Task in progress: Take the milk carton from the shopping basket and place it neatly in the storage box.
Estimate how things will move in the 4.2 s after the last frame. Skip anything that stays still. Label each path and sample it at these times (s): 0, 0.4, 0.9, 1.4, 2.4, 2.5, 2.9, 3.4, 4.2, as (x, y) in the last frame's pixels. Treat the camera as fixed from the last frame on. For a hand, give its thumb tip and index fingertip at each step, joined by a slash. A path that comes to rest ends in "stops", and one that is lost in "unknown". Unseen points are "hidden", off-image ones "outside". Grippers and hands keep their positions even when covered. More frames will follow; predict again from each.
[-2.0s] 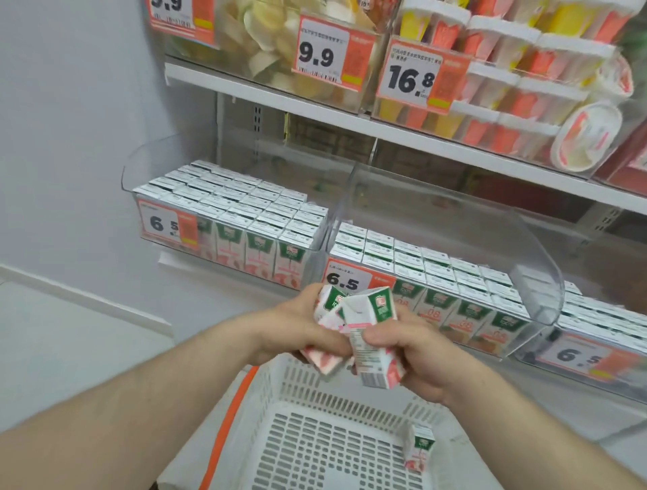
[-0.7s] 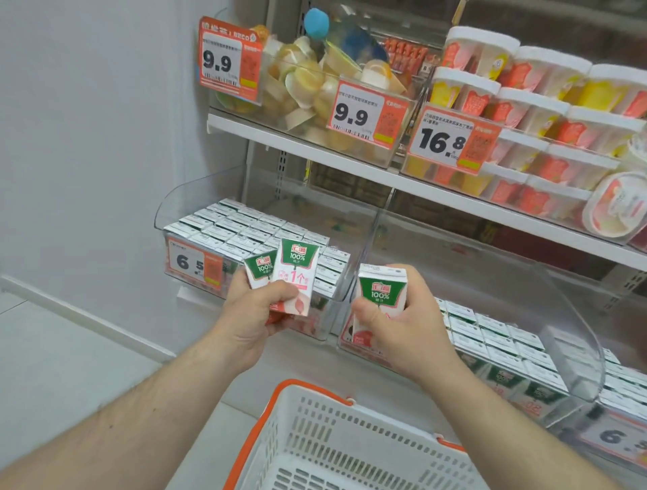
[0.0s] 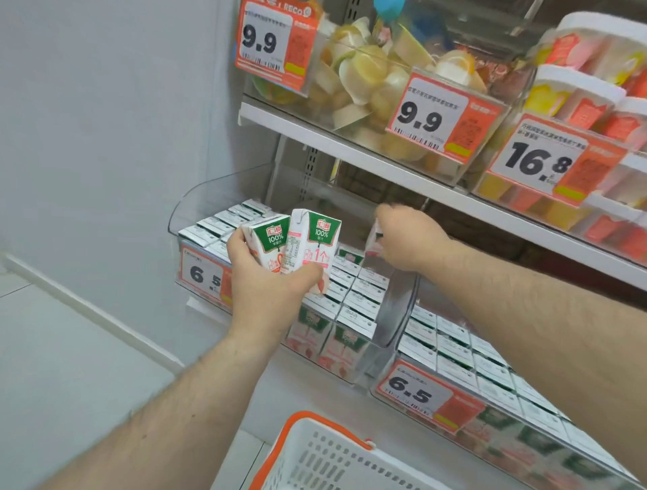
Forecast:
white and green peach drink carton: (375, 238) (373, 257) (345, 249) (351, 256) (348, 252) (348, 255) (333, 247) (333, 247) hidden
white and green peach drink carton: (313, 248) (309, 245) (303, 237) (303, 237) (306, 239) (306, 241) (301, 240) (296, 185) (270, 201)
white and green orange drink carton: (270, 248) (266, 245) (261, 238) (263, 236) (265, 239) (264, 239) (257, 238) (217, 230) (214, 211)
left hand: (318, 269)/(272, 228) (313, 269)/(270, 229) (309, 260)/(267, 222) (313, 256)/(271, 223) (314, 259)/(265, 218) (312, 263)/(266, 219) (305, 260)/(258, 219) (233, 212)/(218, 208) (230, 197)/(212, 183)
right hand: (387, 239)/(384, 228) (378, 255)/(377, 255) (370, 254)/(365, 266) (345, 254)/(349, 264) (322, 224)/(341, 261) (321, 234)/(344, 264) (326, 193)/(332, 232) (281, 196)/(307, 170) (253, 190)/(260, 206)

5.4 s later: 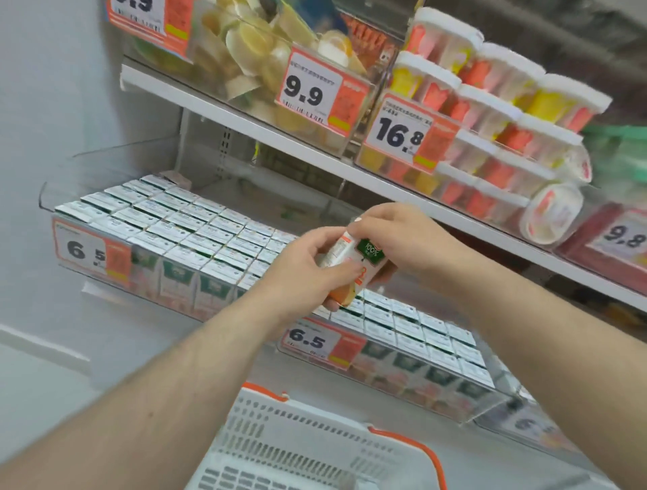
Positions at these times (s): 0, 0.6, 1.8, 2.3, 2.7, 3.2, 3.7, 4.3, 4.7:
white and green orange drink carton: (354, 265) (391, 274) (329, 266) (329, 266) (329, 266) (329, 266) (329, 266) hidden hidden
white and green peach drink carton: hidden outside outside outside outside outside (290, 387) (213, 175) (200, 182)
left hand: (357, 262)/(358, 233) (348, 295)/(341, 254) (364, 381)/(365, 377) (342, 477)/(350, 467) (326, 456)/(334, 449) outside/(323, 428) (301, 367)/(301, 323) (137, 213)/(130, 201) (127, 198)/(106, 175)
right hand: (349, 231)/(351, 246) (395, 250)/(398, 262) (385, 255)/(378, 265) (372, 464)/(374, 478) outside (322, 425)/(335, 441) (323, 332)/(313, 312) (236, 189)/(250, 166) (213, 191)/(216, 189)

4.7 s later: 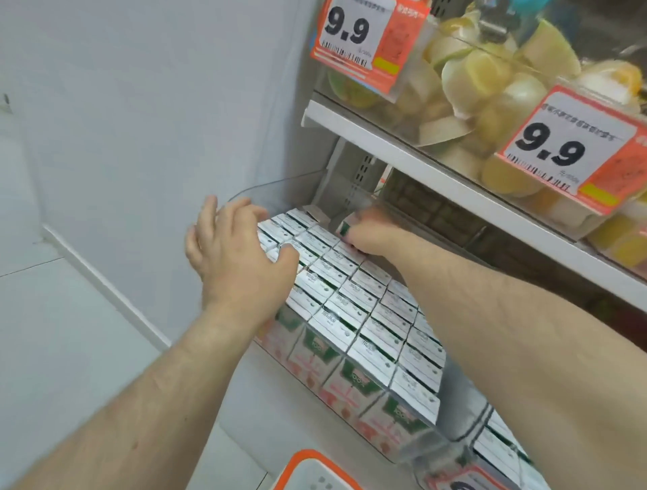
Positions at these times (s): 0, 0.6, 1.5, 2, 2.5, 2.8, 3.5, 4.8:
white and green peach drink carton: (350, 228) (335, 228) stops
clear storage box of peach cartons: (354, 318) (354, 318) (354, 318) (354, 318) (354, 318) (354, 318) (354, 318) (334, 319)
left hand: (283, 244)/(266, 214) (280, 250)/(273, 218) (272, 252)/(276, 223) (273, 249)/(276, 222) (272, 250)/(276, 225) (283, 249)/(279, 228) (295, 256)/(298, 242) (273, 283)/(207, 277)
right hand: (352, 234)/(353, 231) (311, 200)/(312, 227) (321, 189)/(320, 217) (351, 204)/(356, 260) (345, 197)/(335, 241) (353, 200)/(351, 256) (389, 243)/(410, 304) (389, 316)/(406, 296)

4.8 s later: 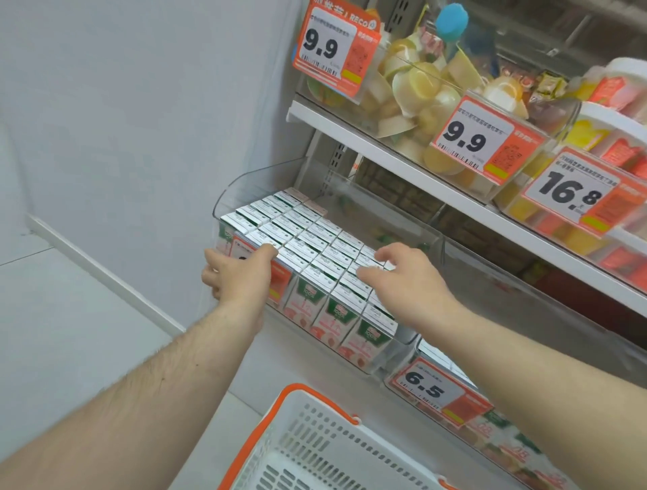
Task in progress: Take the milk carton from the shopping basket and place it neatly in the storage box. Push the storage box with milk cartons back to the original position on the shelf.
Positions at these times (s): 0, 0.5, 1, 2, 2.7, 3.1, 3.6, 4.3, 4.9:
clear storage box of peach cartons: (318, 275) (326, 270) (331, 256) (332, 253) (334, 255) (332, 260) (340, 259) stops
left hand: (270, 247)/(214, 246) (253, 238)/(249, 252) (265, 239)/(269, 238) (287, 244)/(283, 238) (284, 244)/(281, 246) (288, 240)/(248, 247) (443, 335)/(435, 283) (466, 365)/(452, 308) (485, 423)/(485, 375)
right hand: (358, 262)/(372, 251) (281, 275)/(307, 275) (297, 245)/(331, 260) (304, 246)/(333, 257) (299, 253)/(326, 262) (351, 259)/(363, 274) (443, 265)/(428, 300) (450, 278)/(432, 341) (502, 316)/(489, 373)

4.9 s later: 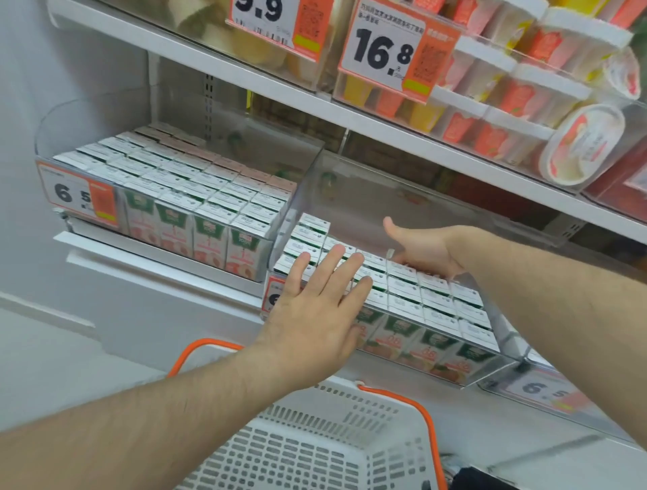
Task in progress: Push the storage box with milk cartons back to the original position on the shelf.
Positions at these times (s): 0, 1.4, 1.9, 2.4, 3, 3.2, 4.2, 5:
clear storage box of orange cartons: (394, 291) (394, 291) (384, 288) (383, 282) (390, 255) (391, 255) (382, 261) (373, 258)
left hand: (352, 324)/(354, 279) (336, 337)/(353, 287) (324, 318)/(332, 284) (316, 317)/(324, 296) (338, 252)/(342, 241) (340, 254)/(342, 243) (331, 272)/(333, 260) (540, 292)/(535, 259)
right hand: (374, 219)/(381, 280) (455, 241)/(459, 259) (425, 299)/(431, 296) (397, 313)/(405, 325) (398, 265)/(408, 275) (395, 266)/(404, 276) (387, 279)/(397, 287) (509, 279)/(502, 285)

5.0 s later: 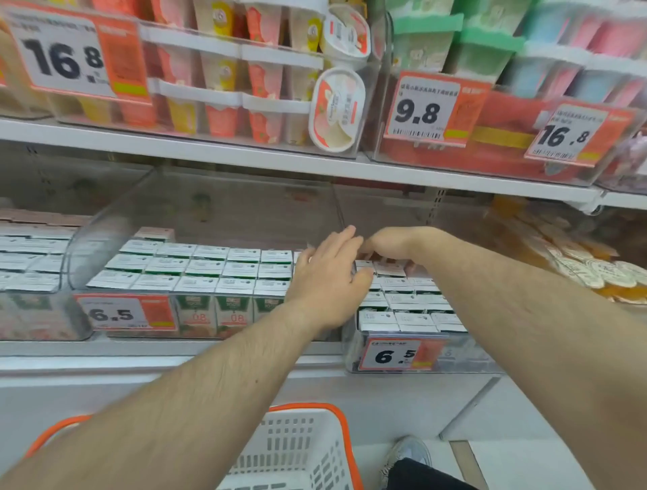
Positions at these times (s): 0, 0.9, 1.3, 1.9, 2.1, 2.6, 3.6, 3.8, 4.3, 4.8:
clear storage box of purple cartons: (430, 308) (430, 308) (430, 308) (430, 308) (430, 308) (448, 307) (459, 285) (449, 282) (442, 287) (441, 288)
left hand: (365, 260)/(362, 229) (356, 264)/(360, 235) (356, 263)/(359, 236) (357, 263)/(360, 235) (356, 264)/(360, 235) (358, 263)/(360, 234) (368, 259)/(344, 213) (370, 268)/(355, 216) (358, 277)/(346, 225) (356, 280)/(343, 225)
right hand: (360, 253)/(363, 260) (402, 244)/(425, 281) (440, 247)/(462, 265) (477, 237)/(503, 245) (491, 258)/(513, 263) (503, 257)/(516, 283) (449, 286)/(461, 287) (438, 286)/(450, 286) (436, 303)/(445, 302) (454, 314)/(448, 307)

